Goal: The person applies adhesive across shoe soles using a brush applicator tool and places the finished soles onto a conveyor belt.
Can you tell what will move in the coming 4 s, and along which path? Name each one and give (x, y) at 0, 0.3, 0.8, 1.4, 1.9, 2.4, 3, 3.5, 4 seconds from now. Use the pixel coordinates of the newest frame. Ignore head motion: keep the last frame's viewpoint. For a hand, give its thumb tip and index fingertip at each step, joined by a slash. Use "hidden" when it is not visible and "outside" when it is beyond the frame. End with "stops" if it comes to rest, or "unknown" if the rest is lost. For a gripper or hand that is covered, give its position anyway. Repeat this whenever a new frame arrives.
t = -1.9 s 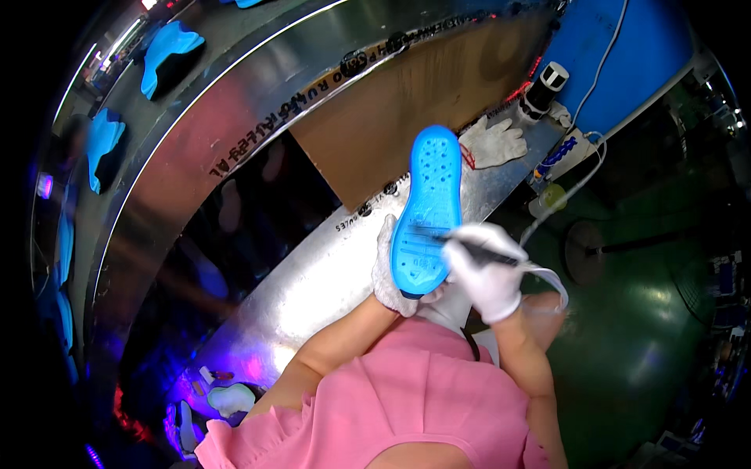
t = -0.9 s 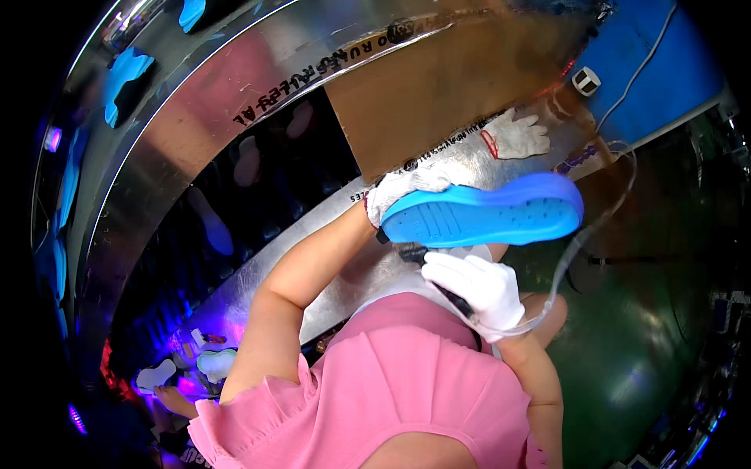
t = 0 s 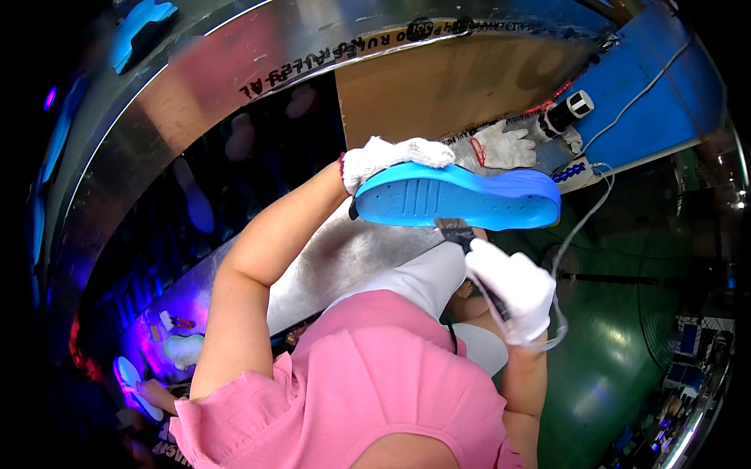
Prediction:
blue shoe sole: (458, 199) (466, 181) (397, 188) hidden hidden hidden hidden hidden hidden
blue shoe sole: hidden hidden hidden hidden (104, 132) (420, 205) (437, 200) (430, 179) (443, 168)
black brush applicator with tube: (481, 270) (501, 276) (536, 292) (513, 268) (533, 256) (474, 205) (450, 219) (480, 222) (462, 233)
left hand: (431, 167)/(451, 166) (432, 151)/(463, 178) (324, 162)/(414, 163) (55, 156)/(53, 149) (145, 265)/(138, 231) (402, 240)/(400, 228) (396, 192)/(439, 198) (380, 169)/(441, 181) (389, 137)/(458, 163)
right hand: (484, 279)/(477, 259) (487, 268)/(495, 252) (524, 299)/(538, 270) (497, 274)/(508, 255) (523, 249)/(529, 237) (467, 202)/(468, 205) (440, 217)/(447, 211) (446, 230)/(454, 220) (435, 238)/(441, 225)

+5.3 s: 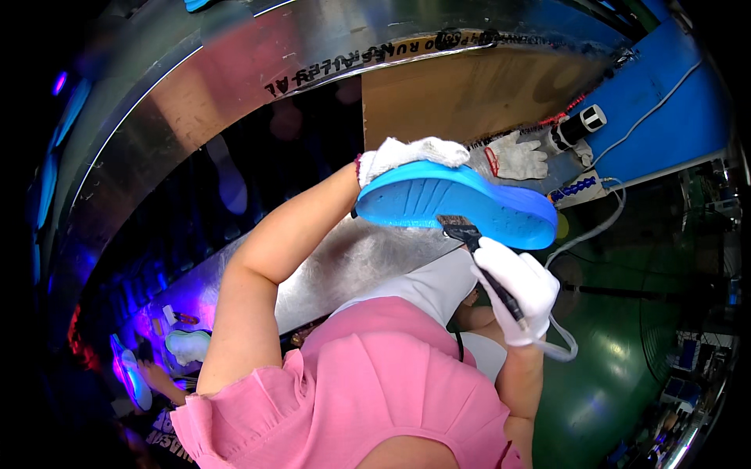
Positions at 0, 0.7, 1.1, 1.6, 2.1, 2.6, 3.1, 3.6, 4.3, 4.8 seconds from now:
blue shoe sole: (458, 206) (107, 34) hidden hidden hidden hidden hidden hidden hidden hidden
blue shoe sole: hidden hidden hidden hidden (436, 206) (435, 204) (443, 205) (450, 189) (479, 226) (476, 213)
black brush applicator with tube: (488, 270) (516, 277) (484, 262) (485, 255) (525, 251) (465, 220) (468, 254) (445, 284) (471, 273) (486, 274)
right hand: (479, 279)/(476, 258) (496, 288)/(516, 259) (466, 271)/(482, 250) (475, 259)/(486, 245) (520, 247)/(522, 241) (451, 217)/(457, 216) (456, 248)/(465, 240) (442, 268)/(454, 256) (463, 286)/(454, 267) (481, 283)/(477, 267)

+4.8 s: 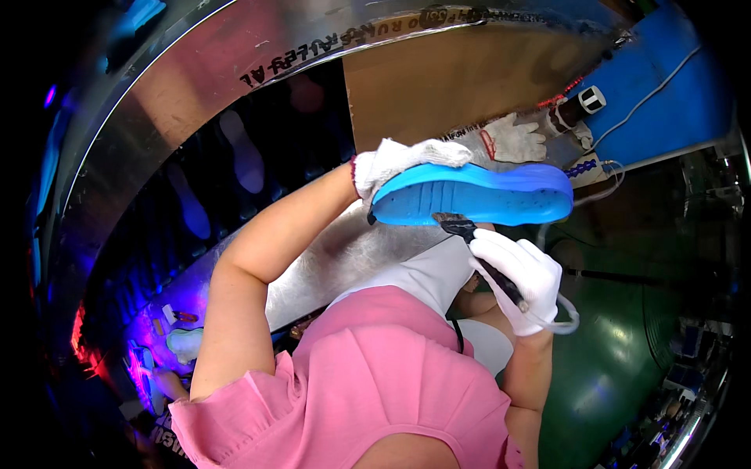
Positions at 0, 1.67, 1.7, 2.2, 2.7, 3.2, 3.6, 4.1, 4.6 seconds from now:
blue shoe sole: hidden hidden hidden (152, 167) (436, 206) (452, 203) (447, 185) (445, 165) (478, 201)
black brush applicator with tube: (483, 260) (518, 265) (517, 266) (541, 254) (485, 205) (488, 210) (437, 244) (459, 233) (472, 250)
right hand: (479, 270)/(474, 254) (503, 271)/(514, 252) (501, 272)/(511, 253) (545, 257)/(542, 237) (473, 200)/(477, 200) (465, 214)/(474, 206) (435, 236)/(443, 227) (446, 234)/(457, 225) (455, 255)/(450, 242)

